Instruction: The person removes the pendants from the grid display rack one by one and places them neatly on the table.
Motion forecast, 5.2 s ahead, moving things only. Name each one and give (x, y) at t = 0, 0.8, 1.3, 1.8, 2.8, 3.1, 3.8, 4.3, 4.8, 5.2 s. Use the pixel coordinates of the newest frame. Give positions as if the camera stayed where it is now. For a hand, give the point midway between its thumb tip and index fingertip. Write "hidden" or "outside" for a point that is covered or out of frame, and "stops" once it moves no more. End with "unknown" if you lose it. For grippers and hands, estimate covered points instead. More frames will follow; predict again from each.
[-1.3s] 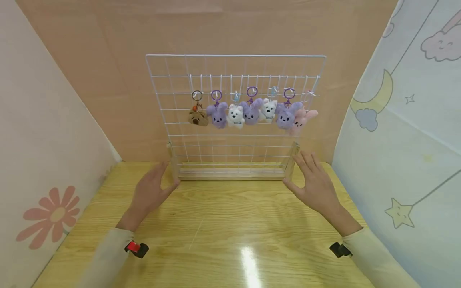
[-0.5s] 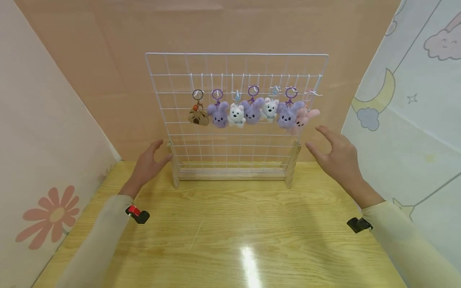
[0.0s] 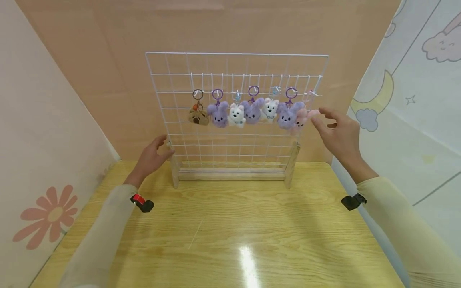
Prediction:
pink plush bunny keychain: (302, 119) (302, 118) (301, 118) (302, 118) (310, 126) (308, 129) (307, 151) (304, 169) (302, 187) (305, 201)
right hand: (320, 112) (317, 98) (315, 98) (318, 96) (329, 96) (329, 99) (328, 127) (324, 149) (321, 170) (321, 186)

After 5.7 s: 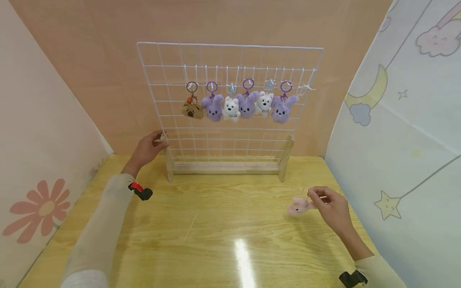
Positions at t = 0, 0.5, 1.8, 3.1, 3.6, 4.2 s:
pink plush bunny keychain: (298, 207) (295, 209) (283, 204) stops
right hand: (314, 195) (309, 196) (289, 186) (288, 177) (297, 150) (306, 115)

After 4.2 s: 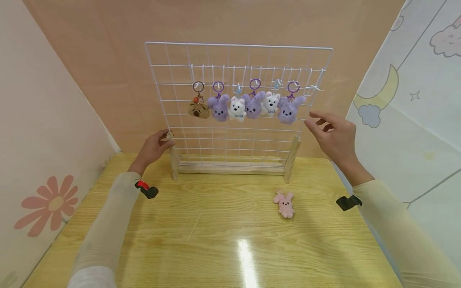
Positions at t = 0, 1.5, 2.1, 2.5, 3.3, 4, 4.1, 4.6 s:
purple plush bunny keychain: (288, 110) (287, 110) (288, 110) (289, 111) (292, 115) (291, 133) (290, 139) (284, 157)
right hand: (314, 116) (302, 85) (301, 85) (302, 85) (308, 88) (307, 112) (306, 118) (298, 140)

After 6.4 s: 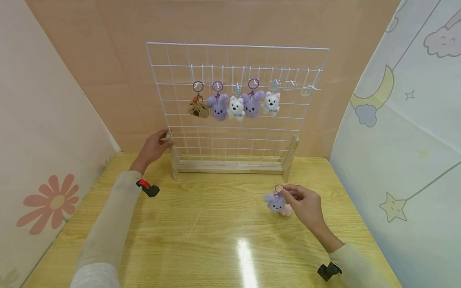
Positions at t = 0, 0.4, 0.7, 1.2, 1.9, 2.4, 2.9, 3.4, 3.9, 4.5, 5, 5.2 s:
purple plush bunny keychain: (276, 203) (272, 208) (270, 213) (267, 211) (264, 205) stops
right hand: (286, 192) (283, 198) (279, 203) (276, 199) (272, 192) (274, 191) (270, 190) (266, 190) (271, 186) (278, 155) (284, 125) (285, 114)

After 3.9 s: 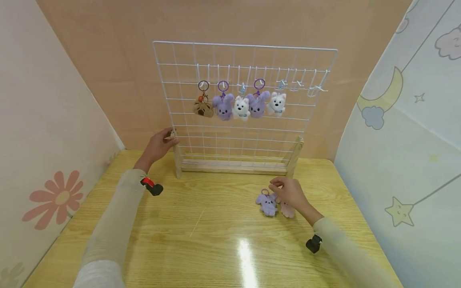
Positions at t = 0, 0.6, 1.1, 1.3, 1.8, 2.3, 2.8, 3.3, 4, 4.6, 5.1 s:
white plush dog keychain: (277, 103) (277, 103) (277, 103) (277, 103) (277, 103) (277, 103) (277, 103) (273, 103) (275, 105) (278, 111) (274, 128)
right hand: (274, 187) (283, 156) (290, 126) (291, 115) (291, 94) (286, 88) (284, 88) (285, 88) (289, 89) (293, 94) (287, 114)

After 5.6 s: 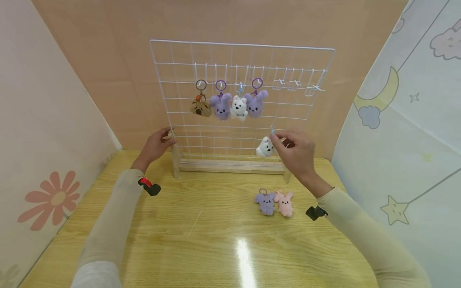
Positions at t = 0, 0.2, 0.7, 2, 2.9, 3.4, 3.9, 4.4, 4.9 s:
white plush dog keychain: (266, 148) (264, 154) (261, 167) (250, 197) (247, 211) (247, 210) (247, 205) stops
right hand: (276, 136) (273, 144) (270, 159) (258, 192) (254, 207) (252, 204) (251, 197) stops

